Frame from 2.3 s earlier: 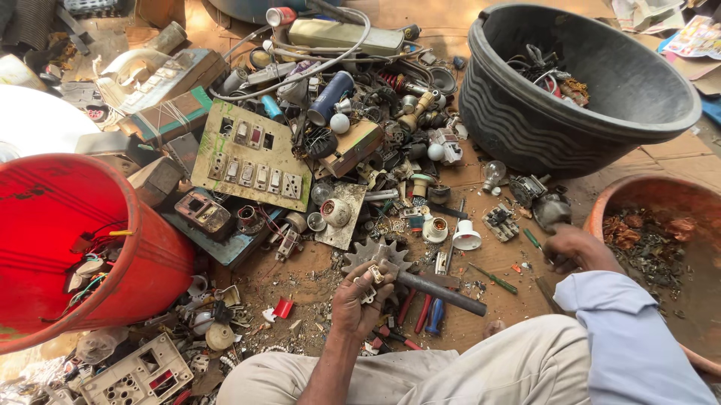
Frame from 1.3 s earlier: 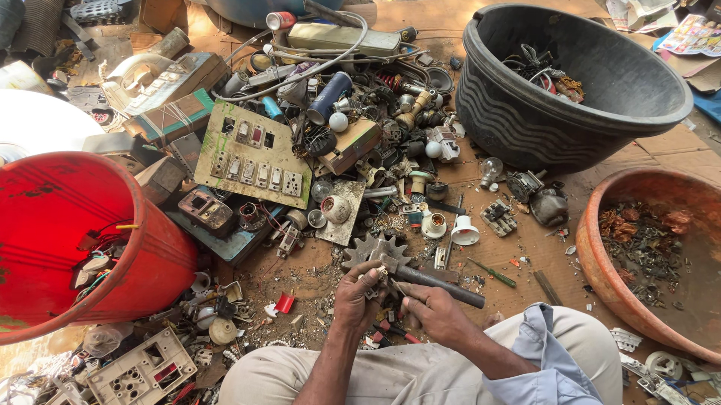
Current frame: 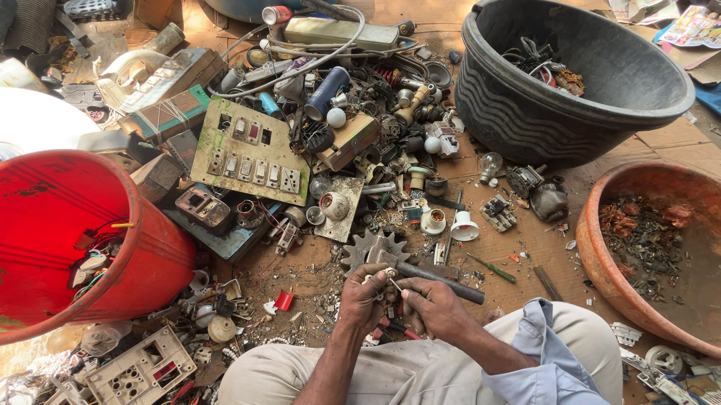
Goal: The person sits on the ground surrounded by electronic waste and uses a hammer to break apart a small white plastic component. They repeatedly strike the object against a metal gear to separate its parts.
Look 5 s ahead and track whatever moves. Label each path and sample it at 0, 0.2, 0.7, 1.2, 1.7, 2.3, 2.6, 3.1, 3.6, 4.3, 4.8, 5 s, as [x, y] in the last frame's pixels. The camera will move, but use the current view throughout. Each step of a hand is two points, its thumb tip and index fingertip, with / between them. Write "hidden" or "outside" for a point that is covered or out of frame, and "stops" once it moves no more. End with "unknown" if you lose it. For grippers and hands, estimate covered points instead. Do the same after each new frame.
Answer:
small green-handled screwdriver: [403, 294] [410, 301] [403, 293] [410, 291] [411, 291] [411, 292] [413, 288] [429, 281] [424, 284] [407, 290] stops
left hand: [383, 273]/[384, 267] [384, 275]/[385, 268] [384, 278]/[385, 270] [385, 275]/[385, 267] [388, 278]/[389, 271] [393, 279]/[394, 274] [386, 274]/[387, 269] [394, 281]/[398, 276] [381, 273]/[383, 266] [384, 275]/[387, 267] stops
right hand: [407, 293]/[395, 291] [405, 291]/[397, 294] [402, 295]/[396, 301] [409, 293]/[415, 296] [407, 295]/[419, 296] [410, 298]/[417, 290] [411, 292]/[415, 282] [404, 289]/[403, 282] [418, 293]/[404, 279] [409, 291]/[397, 291] [412, 294]/[403, 294] [408, 291]/[411, 289]

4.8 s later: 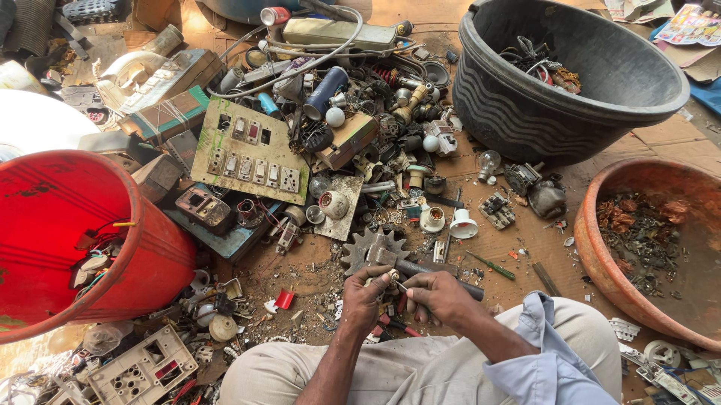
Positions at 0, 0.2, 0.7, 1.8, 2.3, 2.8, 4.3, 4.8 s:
small green-handled screwdriver: [407, 290] [410, 287] [414, 285] hidden hidden [421, 307] [396, 291] [396, 292]
small white plastic switch component: [391, 276] [392, 275] [396, 278] hidden hidden [370, 297] [374, 289] [373, 290]
left hand: [387, 276]/[390, 269] [388, 276]/[391, 269] [395, 279]/[397, 271] [341, 284]/[337, 278] [345, 287]/[345, 282] [372, 277]/[377, 274] stops
right hand: [411, 292]/[403, 292] [408, 289]/[411, 287] [414, 284]/[420, 277] [409, 320]/[395, 314] [399, 298]/[395, 297] [407, 291]/[403, 273] [396, 292]/[388, 301] [397, 292]/[390, 301]

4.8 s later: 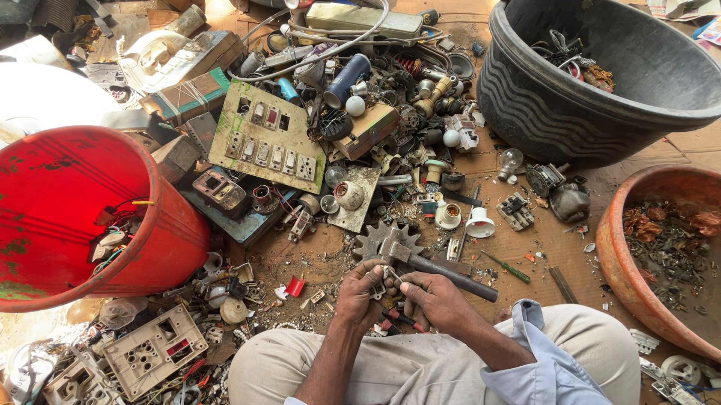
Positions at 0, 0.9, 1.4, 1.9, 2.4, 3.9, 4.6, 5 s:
left hand: [378, 267]/[383, 263] [388, 276]/[392, 274] [387, 274]/[391, 272] [387, 280]/[391, 277] [384, 274]/[387, 271] [380, 271]/[383, 268] stops
right hand: [404, 285]/[397, 294] [407, 294]/[408, 296] [401, 291]/[400, 281] [408, 299]/[394, 294] [403, 292]/[401, 276] [405, 282]/[413, 281] [403, 287]/[417, 273] [405, 291]/[417, 282]

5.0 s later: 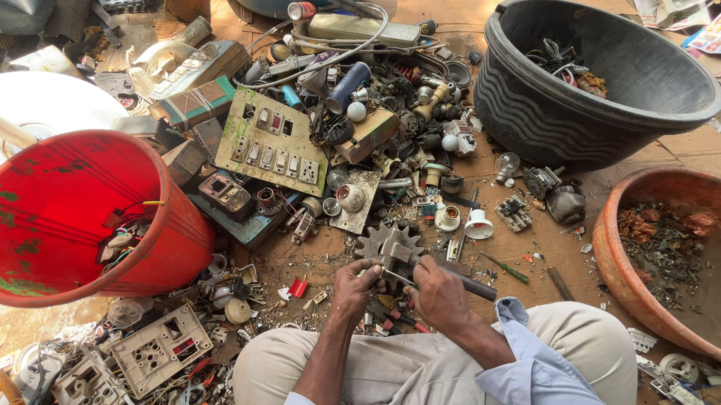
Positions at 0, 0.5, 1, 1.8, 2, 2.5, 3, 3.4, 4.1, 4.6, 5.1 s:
small green-handled screwdriver: [410, 283] [409, 283] [412, 282] [412, 279] [412, 274] [410, 273] [414, 273] [414, 274] [419, 272] [416, 270] [407, 281]
small white plastic switch component: [376, 269] [376, 270] [374, 268] [376, 272] [376, 269] [389, 272] [378, 285] [376, 285] [385, 276] [378, 279] [379, 276]
right hand: [406, 291]/[418, 282] [410, 291]/[418, 296] [406, 285]/[414, 282] [419, 277]/[421, 273] [410, 284]/[415, 260] [399, 274]/[402, 274] [401, 273]/[402, 271] [401, 278]/[402, 264] [404, 269]/[400, 261] [405, 271]/[402, 252] [410, 284]/[397, 282]

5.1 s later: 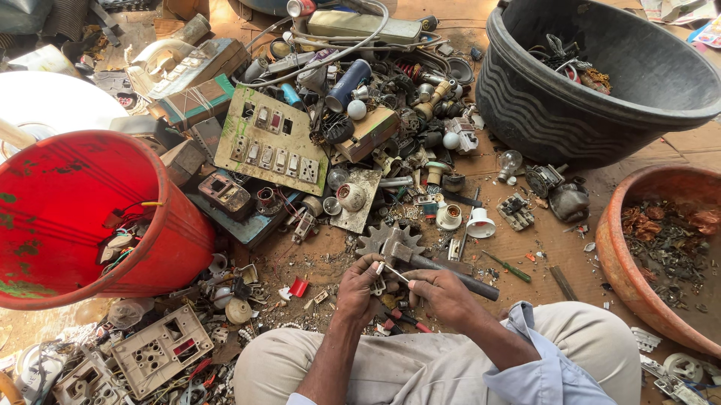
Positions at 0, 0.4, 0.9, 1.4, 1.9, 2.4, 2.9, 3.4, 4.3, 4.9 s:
metal hammer with dark handle: [435, 267] [435, 267] [435, 267] [435, 267] [435, 267] [435, 267] [435, 267] [435, 267] [435, 267] [432, 281]
small green-handled screwdriver: [408, 281] [410, 280] [410, 282] [411, 284] [409, 289] [408, 281] [406, 288] [401, 287] [406, 300] [391, 321]
small white plastic switch component: [380, 277] [381, 278] [380, 278] [382, 276] [381, 278] [384, 275] [384, 280] [380, 279] [361, 267] [367, 259]
left hand: [378, 261]/[382, 260] [381, 264]/[385, 263] [380, 263]/[385, 262] [383, 266]/[388, 267] [382, 269]/[389, 273] [382, 267]/[391, 265] [384, 274]/[392, 275] [379, 274]/[387, 274] [359, 263]/[365, 258] [362, 259]/[363, 256]
right hand: [410, 285]/[397, 283] [418, 281]/[403, 282] [417, 282]/[402, 282] [417, 284]/[404, 287] [414, 294]/[401, 285] [412, 286]/[400, 284] [409, 293]/[398, 295] [411, 303]/[404, 289] [407, 308]/[407, 300] [423, 281]/[437, 275]

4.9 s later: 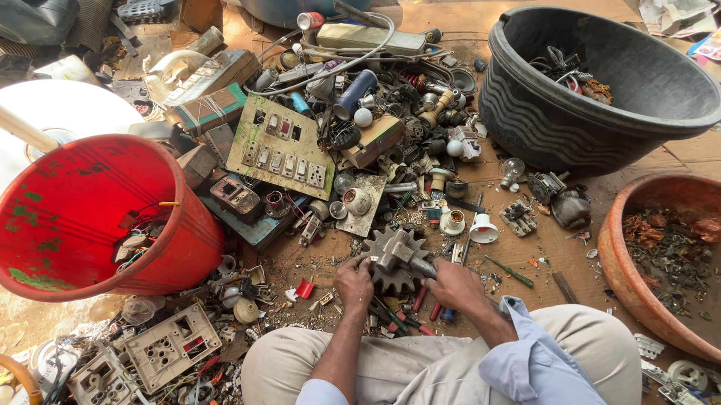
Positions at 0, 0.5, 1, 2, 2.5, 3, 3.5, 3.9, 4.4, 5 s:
metal hammer with dark handle: [430, 270] [412, 289] [407, 283] [412, 268] [415, 262] [419, 254] [414, 256] [423, 287] [418, 286] [418, 281]
small white plastic switch component: [371, 262] [367, 267] [368, 267] [368, 270] [368, 268] [367, 262] [366, 265] [364, 264] [355, 275] [370, 276]
left hand: [366, 262]/[367, 259] [364, 264]/[358, 255] [371, 260]/[354, 247] [369, 265]/[355, 249] [369, 264]/[352, 247] [369, 264]/[353, 248] [371, 260]/[354, 246] [363, 265]/[362, 258] [354, 258]/[353, 251] [373, 273]/[377, 265]
right hand: [425, 283]/[439, 278] [394, 289]/[411, 295] [393, 284]/[411, 285] [404, 279]/[420, 282] [410, 276]/[422, 278] [414, 268]/[420, 260] [406, 269]/[419, 269] [412, 274]/[413, 289] [393, 281]/[398, 271] [399, 274]/[396, 269]

